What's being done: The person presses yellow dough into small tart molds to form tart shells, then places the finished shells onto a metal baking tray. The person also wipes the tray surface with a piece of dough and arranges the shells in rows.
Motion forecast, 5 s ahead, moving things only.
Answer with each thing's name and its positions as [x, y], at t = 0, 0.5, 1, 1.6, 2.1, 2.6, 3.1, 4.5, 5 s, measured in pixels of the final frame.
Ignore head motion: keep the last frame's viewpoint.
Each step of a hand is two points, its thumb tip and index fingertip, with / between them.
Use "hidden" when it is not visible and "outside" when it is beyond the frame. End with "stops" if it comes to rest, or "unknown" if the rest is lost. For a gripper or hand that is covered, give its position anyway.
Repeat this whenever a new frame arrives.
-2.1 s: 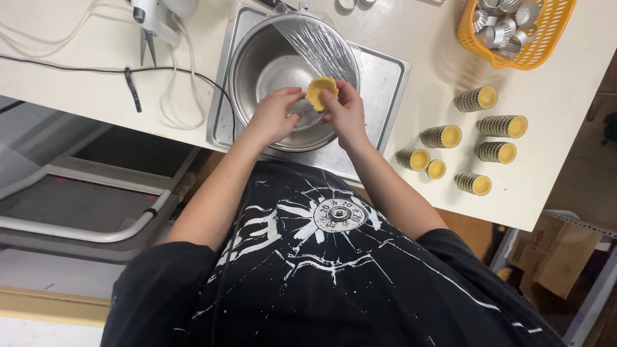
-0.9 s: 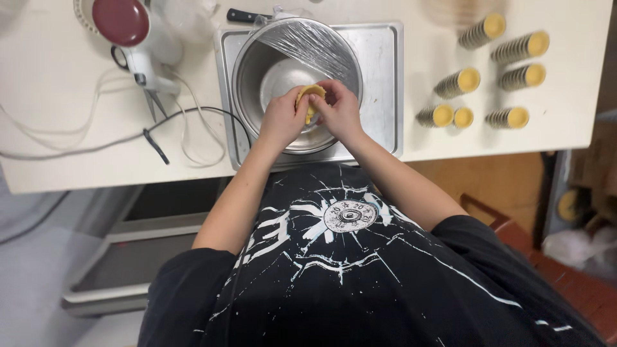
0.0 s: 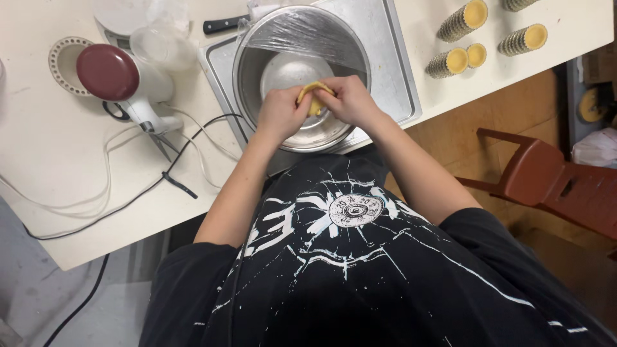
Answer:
left hand: [313, 93]/[313, 94] [313, 84]/[313, 78] [313, 86]/[315, 81] [314, 87]/[312, 83] [316, 88]/[314, 79] [317, 91]/[316, 84] [315, 99]/[319, 90] [313, 86]/[312, 81] [310, 90]/[306, 92]
right hand: [316, 93]/[311, 89] [322, 80]/[313, 87] [318, 84]/[312, 85] [320, 88]/[313, 84] [325, 83]/[318, 83] [323, 88]/[317, 87] [326, 90]/[320, 85] [316, 83]/[313, 84] [317, 82]/[314, 76]

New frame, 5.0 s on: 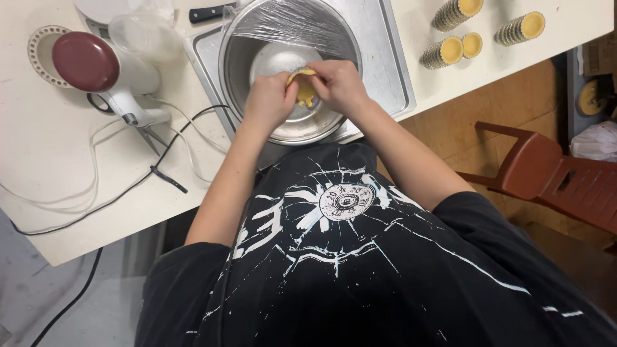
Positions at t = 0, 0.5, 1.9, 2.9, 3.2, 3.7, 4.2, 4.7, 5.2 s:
small fluted tart mold lined with yellow dough: [305, 83] [306, 75] [317, 85] [320, 79] [320, 76] [316, 79] [315, 84] [323, 84] [323, 82]
left hand: [298, 81]/[294, 83] [295, 71]/[294, 60] [308, 73]/[295, 85] [300, 74]/[302, 88] [298, 75]/[298, 92] [299, 71]/[301, 83] [303, 62]/[305, 79] [312, 74]/[303, 82] [306, 75]/[307, 73]
right hand: [304, 72]/[301, 67] [309, 69]/[303, 64] [315, 81]/[310, 78] [322, 75]/[314, 69] [322, 71]/[321, 62] [319, 75]/[314, 68] [317, 74]/[310, 72] [318, 74]/[317, 65] [323, 75]/[325, 71]

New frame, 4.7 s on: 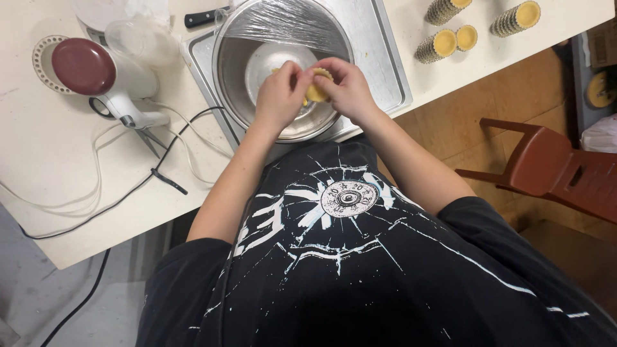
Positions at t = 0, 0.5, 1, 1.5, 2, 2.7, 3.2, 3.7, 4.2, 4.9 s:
small fluted tart mold lined with yellow dough: [318, 85] [318, 84] [325, 71] [318, 73] [325, 68] [324, 66] [324, 72] [321, 76] [312, 97] [311, 96]
left hand: [307, 75]/[298, 84] [301, 77]/[302, 75] [312, 87]/[316, 92] [315, 86]/[311, 96] [308, 94]/[311, 84] [308, 90]/[313, 100] [317, 87]/[313, 93] [303, 87]/[308, 80] [303, 71]/[322, 71] [302, 68]/[320, 64]
right hand: [313, 76]/[311, 67] [318, 76]/[319, 72] [324, 62]/[324, 59] [320, 62]/[323, 57] [328, 61]/[330, 55] [327, 63]/[330, 59] [325, 67]/[330, 61] [324, 69]/[325, 63] [310, 92]/[307, 80] [307, 85]/[305, 75]

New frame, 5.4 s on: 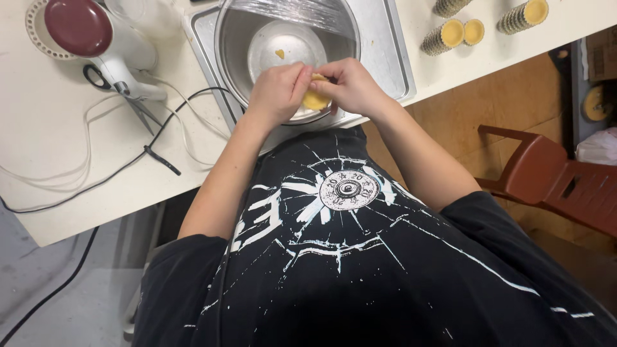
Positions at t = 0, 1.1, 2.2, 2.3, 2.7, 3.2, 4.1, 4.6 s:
small fluted tart mold lined with yellow dough: [316, 93] [320, 83] [319, 79] [317, 79] [321, 80] [316, 85] [311, 76] [318, 73]
left hand: [310, 70]/[302, 83] [305, 63]/[301, 76] [298, 65]/[304, 66] [296, 61]/[300, 80] [305, 69]/[311, 79] [306, 56]/[322, 51] [292, 39]/[295, 18] [308, 37]/[318, 17]
right hand: [313, 86]/[310, 88] [315, 76]/[308, 74] [319, 73]/[316, 68] [317, 71]/[313, 68] [320, 69]/[312, 69] [311, 71]/[308, 62] [309, 63]/[308, 60] [312, 57]/[311, 50]

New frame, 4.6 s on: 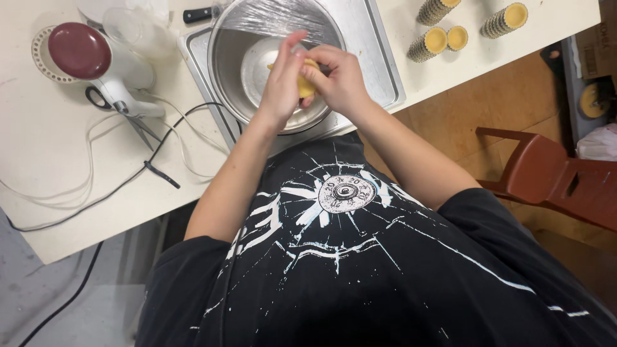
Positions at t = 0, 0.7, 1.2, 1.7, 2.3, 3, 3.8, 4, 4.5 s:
small fluted tart mold lined with yellow dough: [307, 79] [300, 72] [298, 70] [302, 80] [301, 79] [313, 75] [315, 82] [313, 84] [279, 76]
left hand: [295, 45]/[305, 26] [285, 48]/[289, 22] [280, 47]/[290, 24] [291, 50]/[306, 36] [294, 57]/[285, 62] [299, 89]/[300, 85] [298, 88]/[298, 66] [285, 57]/[308, 62] [264, 60]/[277, 55]
right hand: [300, 64]/[299, 58] [294, 72]/[288, 50] [295, 67]/[288, 48] [301, 70]/[295, 62] [298, 67]/[297, 62] [310, 75]/[304, 61] [312, 73]/[305, 68] [311, 78]/[310, 71] [321, 69]/[316, 69]

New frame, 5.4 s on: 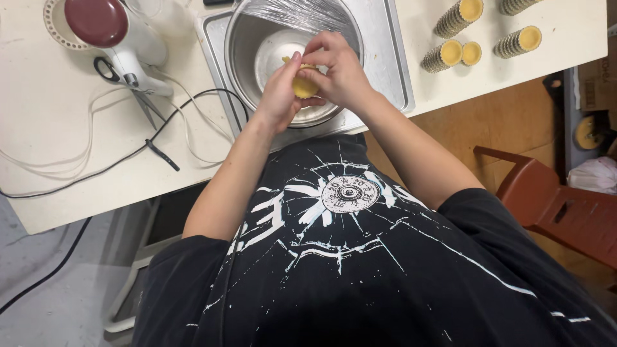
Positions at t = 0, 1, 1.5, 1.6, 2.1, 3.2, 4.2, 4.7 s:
small fluted tart mold lined with yellow dough: [306, 82] [312, 79] [302, 73] [304, 73] [290, 68] [313, 71] [332, 57] [313, 53]
left hand: [296, 55]/[318, 62] [286, 42]/[327, 66] [283, 39]/[313, 53] [284, 38]/[315, 58] [273, 51]/[294, 43] [301, 42]/[324, 42] [323, 27]/[329, 4] [298, 23]/[301, 0]
right hand: [302, 73]/[301, 64] [329, 38]/[322, 55] [317, 52]/[309, 45] [306, 49]/[302, 54] [325, 64]/[319, 42] [314, 60]/[310, 51] [328, 45]/[323, 36] [309, 41]/[302, 31]

